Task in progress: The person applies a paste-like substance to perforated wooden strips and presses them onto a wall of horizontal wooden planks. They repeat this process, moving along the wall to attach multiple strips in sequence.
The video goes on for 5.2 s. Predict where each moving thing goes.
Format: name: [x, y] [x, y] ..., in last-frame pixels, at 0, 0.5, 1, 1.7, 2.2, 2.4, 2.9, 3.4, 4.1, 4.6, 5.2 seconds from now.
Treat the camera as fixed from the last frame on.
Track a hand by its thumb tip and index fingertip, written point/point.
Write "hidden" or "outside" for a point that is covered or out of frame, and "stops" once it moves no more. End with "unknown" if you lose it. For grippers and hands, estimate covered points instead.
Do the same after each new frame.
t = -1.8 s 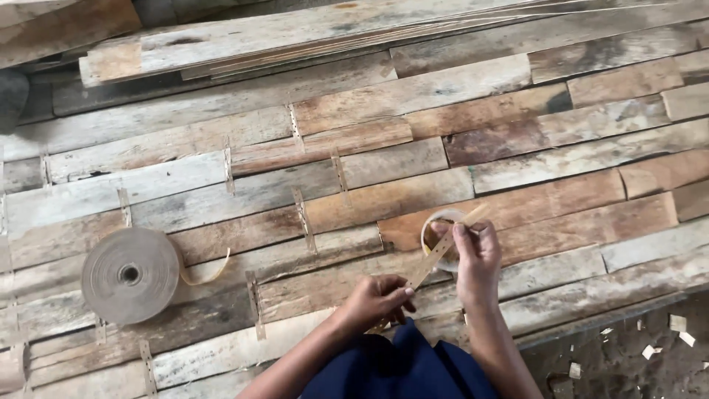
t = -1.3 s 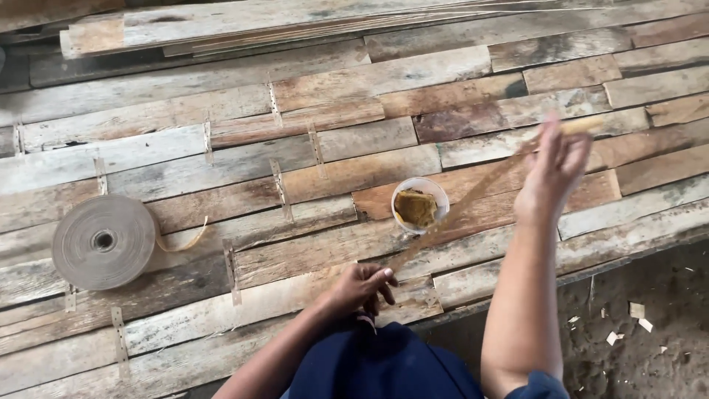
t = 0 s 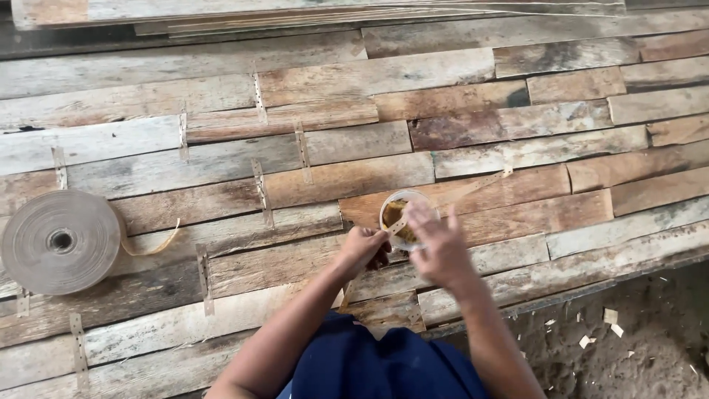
perforated brown tape strip: [397, 227] [393, 235] [340, 315] [336, 344] [339, 322] [356, 334] [372, 261] [373, 233] [353, 238] [350, 247] [351, 254]
left hand: [387, 237]/[390, 251] [386, 248]/[387, 269] outside [313, 324]/[342, 310] [319, 292]/[326, 271] [358, 323]/[367, 309] [336, 242]/[339, 222] [326, 228]/[326, 213] [322, 226]/[325, 209] [319, 225]/[337, 193] [318, 225]/[342, 196]
right hand: [414, 246]/[402, 215] [410, 253]/[392, 221] [421, 259]/[390, 213] [323, 394]/[323, 344] outside/[370, 389] [409, 372]/[412, 346] [369, 258]/[366, 261] [369, 214]/[365, 212] [349, 210]/[345, 214] [349, 229]/[347, 235] [348, 234]/[348, 240]

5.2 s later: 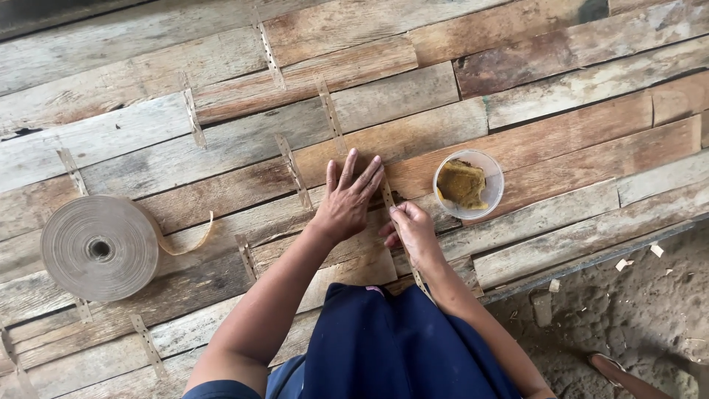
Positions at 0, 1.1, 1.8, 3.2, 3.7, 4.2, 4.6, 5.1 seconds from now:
perforated brown tape strip: [399, 231] [401, 242] [405, 248] [412, 142] [411, 154] [417, 186] [445, 227] [446, 302]
left hand: [360, 204]/[384, 169] [389, 186]/[383, 163] [400, 213]/[383, 164] [391, 219]/[369, 160] [393, 220]/[374, 160] [376, 209]/[380, 165] [386, 227]/[400, 205] [458, 302]/[452, 269]
right hand: [392, 208]/[392, 214] [388, 215]/[389, 227] [392, 223]/[391, 234] [368, 161]/[410, 141] [381, 184]/[410, 157] [385, 220]/[415, 190] [436, 238]/[441, 230] [471, 273]/[462, 248]

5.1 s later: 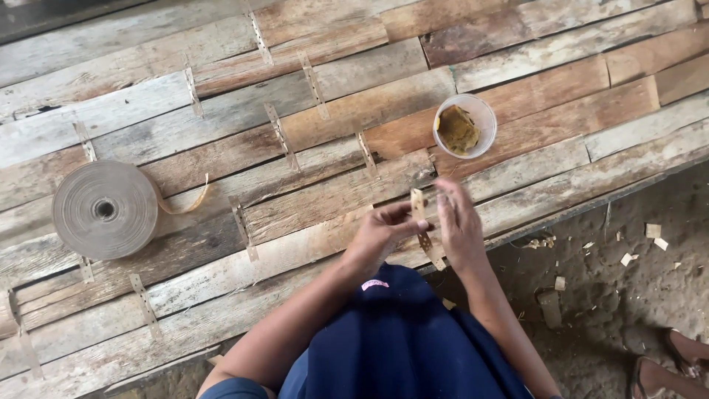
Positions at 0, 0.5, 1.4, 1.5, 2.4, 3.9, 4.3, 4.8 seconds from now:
perforated brown tape strip: [423, 231] [383, 228] [385, 231] [385, 230] [388, 239] [385, 239] [407, 202] [392, 172]
left hand: [433, 226]/[427, 201] [371, 205]/[367, 200] [373, 199]/[365, 195] [373, 199]/[366, 195] [379, 215]/[378, 196] [389, 251]/[376, 199] [387, 251]/[367, 194] [387, 249]/[364, 195]
right hand: [441, 196]/[434, 181] [396, 251]/[393, 258] [391, 249]/[388, 260] [390, 249]/[387, 260] [391, 248]/[387, 260] [390, 251]/[392, 264] [382, 220]/[407, 204] [361, 188]/[393, 173]

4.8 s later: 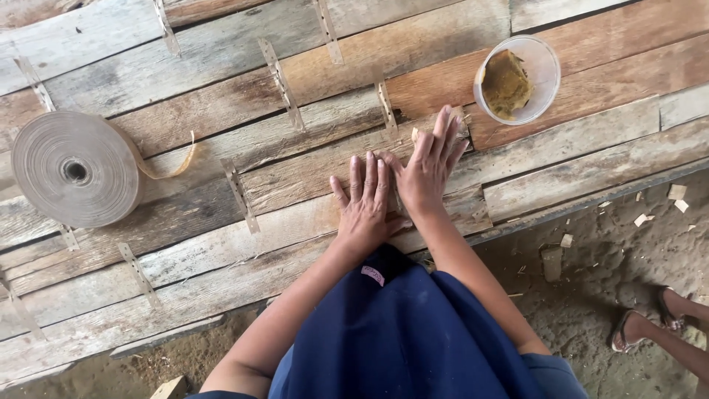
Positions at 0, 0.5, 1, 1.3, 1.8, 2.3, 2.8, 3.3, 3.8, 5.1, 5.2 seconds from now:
perforated brown tape strip: [415, 137] [427, 173] [442, 209] [463, 238] [504, 209] [586, 139] [539, 143] [534, 83] [668, 73] [484, 172] [485, 172]
left hand: [403, 226]/[381, 163] [403, 232]/[387, 161] [401, 224]/[402, 164] [477, 244]/[467, 181] [494, 169]/[489, 160] [516, 75]/[512, 67] [509, 70]/[507, 59] outside outside [465, 106]/[458, 100] [466, 107]/[460, 100]
right hand: [377, 154]/[417, 137] [395, 207]/[428, 176] [438, 223]/[439, 212] [482, 236]/[471, 221] [510, 234]/[502, 245] [629, 184]/[619, 167] [497, 82]/[516, 9] [493, 91]/outside [598, 84]/[620, 23] [482, 180]/[478, 194] [482, 181]/[478, 195]

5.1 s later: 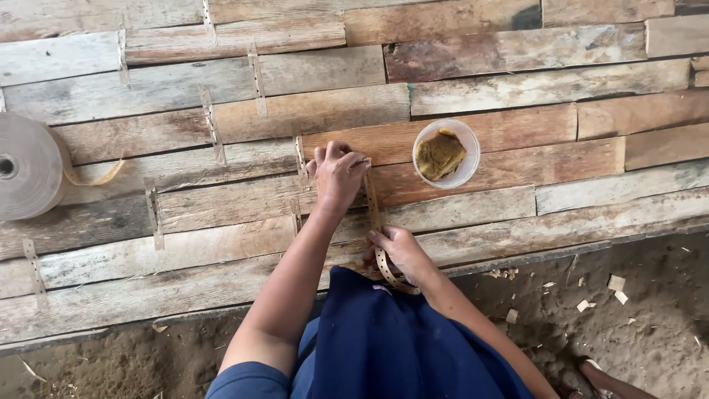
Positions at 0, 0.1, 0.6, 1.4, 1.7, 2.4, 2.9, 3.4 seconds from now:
perforated brown tape strip: [376, 225] [375, 224] [376, 227] [379, 232] [378, 236] [377, 244] [365, 258] [427, 215]
clear plastic cup with yellow sponge: [445, 153] [445, 153] [445, 153] [445, 153] [445, 153] [445, 153] [445, 153] [467, 143]
left hand: [368, 166]/[362, 160] [368, 167]/[363, 161] [364, 164]/[351, 148] [374, 178]/[372, 161] [374, 186]/[374, 163] [381, 218]/[375, 163] [379, 225]/[374, 162] [376, 188]/[363, 144]
right hand: [368, 231]/[365, 243] [367, 232]/[365, 244] [366, 232]/[364, 243] [370, 227]/[364, 245] [363, 230]/[361, 244] [365, 228]/[365, 249] [364, 237]/[368, 247] [429, 174]/[424, 171]

